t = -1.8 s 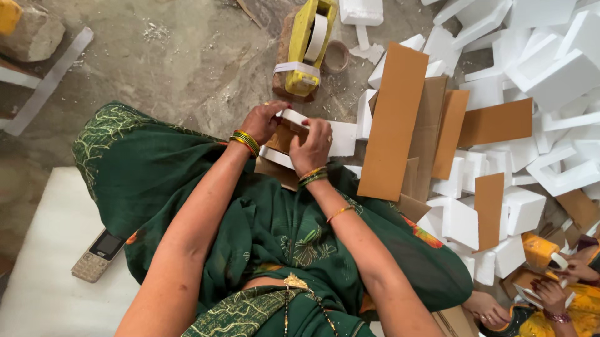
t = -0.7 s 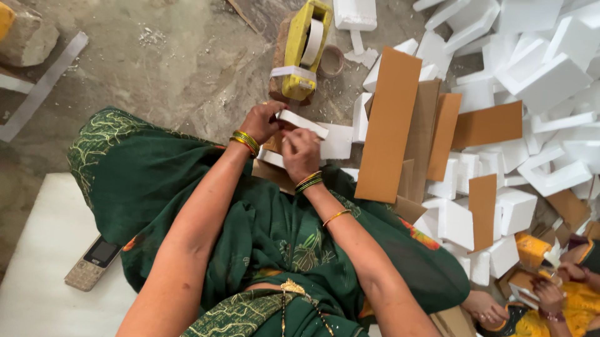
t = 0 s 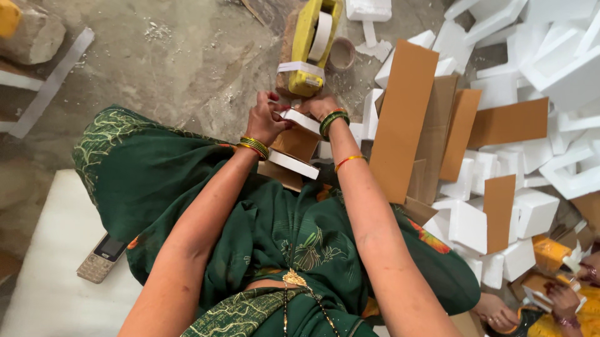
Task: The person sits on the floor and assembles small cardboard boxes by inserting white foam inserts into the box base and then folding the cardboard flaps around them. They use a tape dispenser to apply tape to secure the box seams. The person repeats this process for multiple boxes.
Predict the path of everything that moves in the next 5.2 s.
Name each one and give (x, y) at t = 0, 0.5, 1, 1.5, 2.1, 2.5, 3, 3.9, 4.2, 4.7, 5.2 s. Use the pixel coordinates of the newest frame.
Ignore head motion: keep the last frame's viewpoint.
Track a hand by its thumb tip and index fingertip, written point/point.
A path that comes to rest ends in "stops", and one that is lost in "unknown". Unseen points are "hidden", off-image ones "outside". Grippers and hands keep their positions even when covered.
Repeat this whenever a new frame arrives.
cardboard-covered foam box: (293, 145) (293, 148) (308, 136) (321, 166) (298, 143) (294, 136) (289, 138) (286, 139) (285, 140) (286, 142) (292, 137)
left hand: (292, 124)/(283, 101) (285, 127)/(289, 106) (304, 143)/(271, 124) (316, 167)/(315, 116) (306, 123)/(307, 104) (299, 111)/(299, 104) (292, 111)/(289, 104) (292, 111)/(288, 106) (292, 114)/(288, 108) (291, 115)/(288, 109) (297, 109)/(290, 104)
right hand: (295, 108)/(301, 103) (290, 121)/(299, 102) (322, 141)/(342, 117) (330, 139)/(328, 120) (297, 126)/(301, 118) (318, 113)/(318, 100) (315, 82)/(316, 81) (297, 130)/(301, 130) (301, 130)/(309, 133) (298, 107)/(299, 108) (322, 105)/(317, 101)

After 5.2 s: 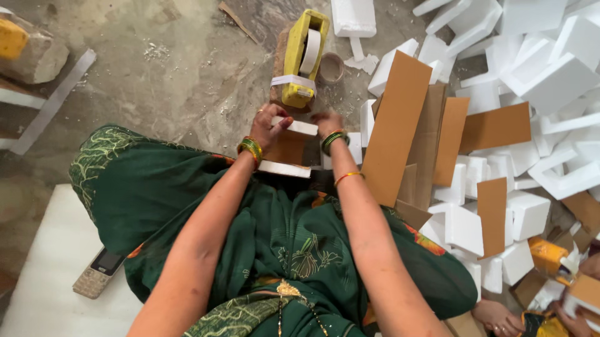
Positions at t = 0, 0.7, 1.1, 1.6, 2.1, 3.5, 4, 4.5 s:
cardboard-covered foam box: (288, 148) (299, 152) (295, 150) (297, 151) (298, 155) (289, 136) (294, 135) (296, 160)
left hand: (291, 120)/(285, 116) (291, 114)/(298, 121) (287, 137)/(294, 119) (291, 135)/(289, 116) (285, 137)/(290, 120) (276, 147)/(265, 145) (278, 148)/(257, 141) (278, 173)/(256, 161)
right hand: (315, 117)/(311, 114) (290, 153)/(291, 152) (290, 151)/(295, 149) (293, 115)/(301, 114) (300, 127)/(307, 120) (284, 174)/(285, 169) (337, 117)/(329, 116) (320, 114)/(315, 116)

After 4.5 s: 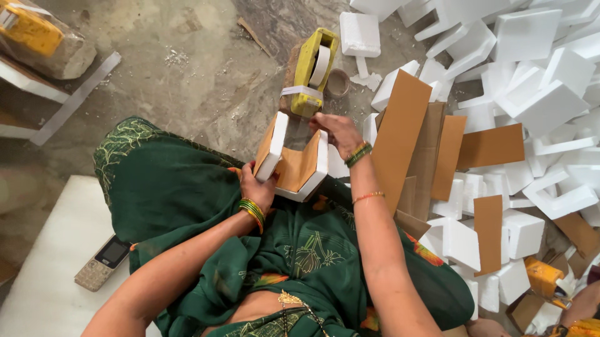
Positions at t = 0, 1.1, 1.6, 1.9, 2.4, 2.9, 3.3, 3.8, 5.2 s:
cardboard-covered foam box: (292, 163) (317, 186) (315, 204) hidden hidden hidden hidden hidden hidden
long brown cardboard strip: (398, 139) (398, 139) (398, 139) (396, 142) (355, 112) (335, 117) (307, 157) (305, 153) (294, 129)
chipped white foam insert: (370, 129) (370, 129) (370, 129) (370, 129) (370, 129) (391, 129) (360, 131) (304, 146) (290, 152)
left hand: (275, 174)/(255, 161) (288, 192)/(314, 194) (290, 191)/(313, 191) (139, 119)/(129, 92) (326, 176)/(310, 132) (298, 148)/(302, 127) (266, 177)/(262, 160) (259, 169)/(257, 158) (292, 173)/(292, 173)
right hand: (318, 120)/(313, 123) (347, 151)/(337, 149) (326, 141)/(323, 142) (365, 151)/(412, 132) (350, 145)/(379, 128) (384, 142)/(410, 135) (363, 145)/(377, 138) (289, 170)/(300, 157) (312, 128)/(312, 122)

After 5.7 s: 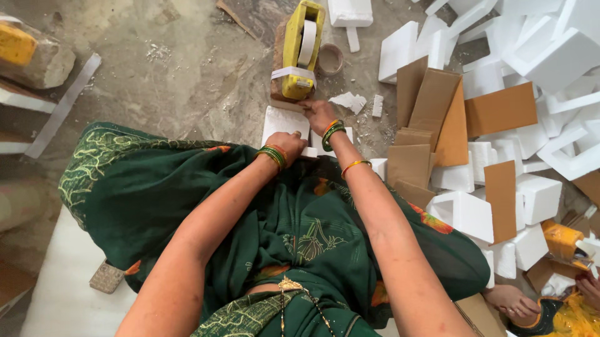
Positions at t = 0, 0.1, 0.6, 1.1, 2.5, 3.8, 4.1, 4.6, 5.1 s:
long brown cardboard strip: (288, 108) (289, 106) (294, 102) (297, 138) (281, 163) (285, 106) (283, 114) (280, 167) (272, 176)
chipped white foam insert: (286, 129) (286, 129) (292, 140) (478, 18) (444, 49) stops
white U-shaped foam insert: (411, 52) (411, 52) (411, 52) (411, 52) (292, 126) (283, 136) (283, 139) (289, 124) (289, 125)
left hand: (293, 151)/(298, 147) (293, 150)/(299, 146) (296, 172)/(309, 157) (285, 181)/(284, 175) (276, 182)/(283, 173) (276, 158)/(279, 154) (277, 157)/(281, 151) (273, 123)/(245, 86) (273, 115)/(263, 94)
right hand: (305, 112)/(300, 103) (305, 114)/(300, 104) (300, 141)/(312, 128) (486, 41)/(474, 43) (319, 162)/(306, 150) (311, 111)/(307, 96) (309, 117)/(305, 113) (311, 116)/(314, 100) (312, 118)/(317, 97)

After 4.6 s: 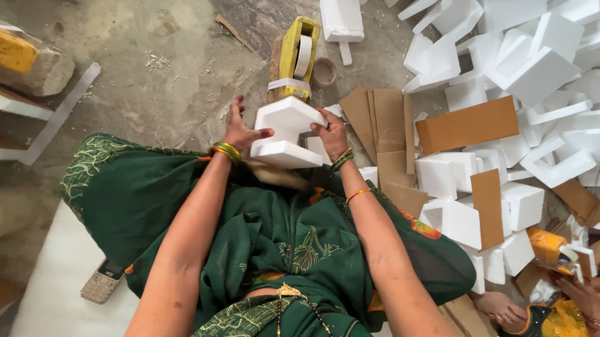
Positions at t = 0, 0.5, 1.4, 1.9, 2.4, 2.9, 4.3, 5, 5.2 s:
long brown cardboard strip: (279, 174) (272, 183) (298, 139) hidden hidden hidden (282, 110) (286, 115) (286, 113)
white U-shaped foam insert: (289, 133) (288, 134) (297, 139) (286, 135) (285, 131) (282, 135) (277, 137) stops
left hand: (273, 131)/(246, 96) (273, 123)/(264, 103) (277, 137)/(279, 134) (266, 142)/(250, 144) (274, 133)/(258, 127) (274, 113)/(267, 99) (267, 114)/(268, 106) (274, 120)/(266, 96) (274, 118)/(271, 101)
right hand: (310, 125)/(313, 110) (311, 127)/(316, 106) (308, 126)/(313, 107) (296, 129)/(302, 119) (300, 128)/(304, 124) (305, 115)/(305, 112) (302, 120)/(297, 118) (305, 129)/(301, 117) (304, 122)/(303, 113)

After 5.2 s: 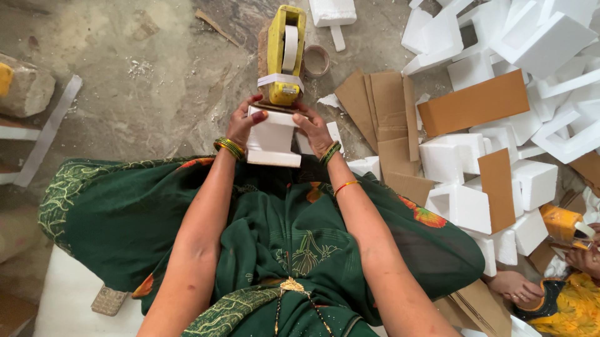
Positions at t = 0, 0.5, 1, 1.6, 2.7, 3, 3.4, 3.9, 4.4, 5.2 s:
long brown cardboard strip: (276, 109) (281, 157) (282, 169) (291, 178) (298, 185) (292, 189) (281, 173) (279, 166) (279, 161) (277, 168)
white U-shaped foam insert: (274, 137) (283, 123) (284, 136) (285, 140) (291, 143) (284, 143) (279, 133) stops
left hand: (264, 115)/(260, 96) (252, 100)/(258, 98) (252, 106)/(260, 107) (246, 111)/(261, 102) (262, 130)/(274, 110) (271, 133)/(271, 116) (274, 127)/(264, 102) (268, 108)/(268, 102) (266, 110)/(263, 111) (241, 108)/(241, 134)
right hand: (295, 117)/(294, 106) (300, 114)/(308, 93) (298, 126)/(318, 107) (303, 132)/(305, 118) (303, 128)/(308, 118) (297, 128)/(306, 112) (293, 122)/(296, 112) (289, 113)/(289, 108) (287, 117)/(292, 109) (292, 153)/(293, 141)

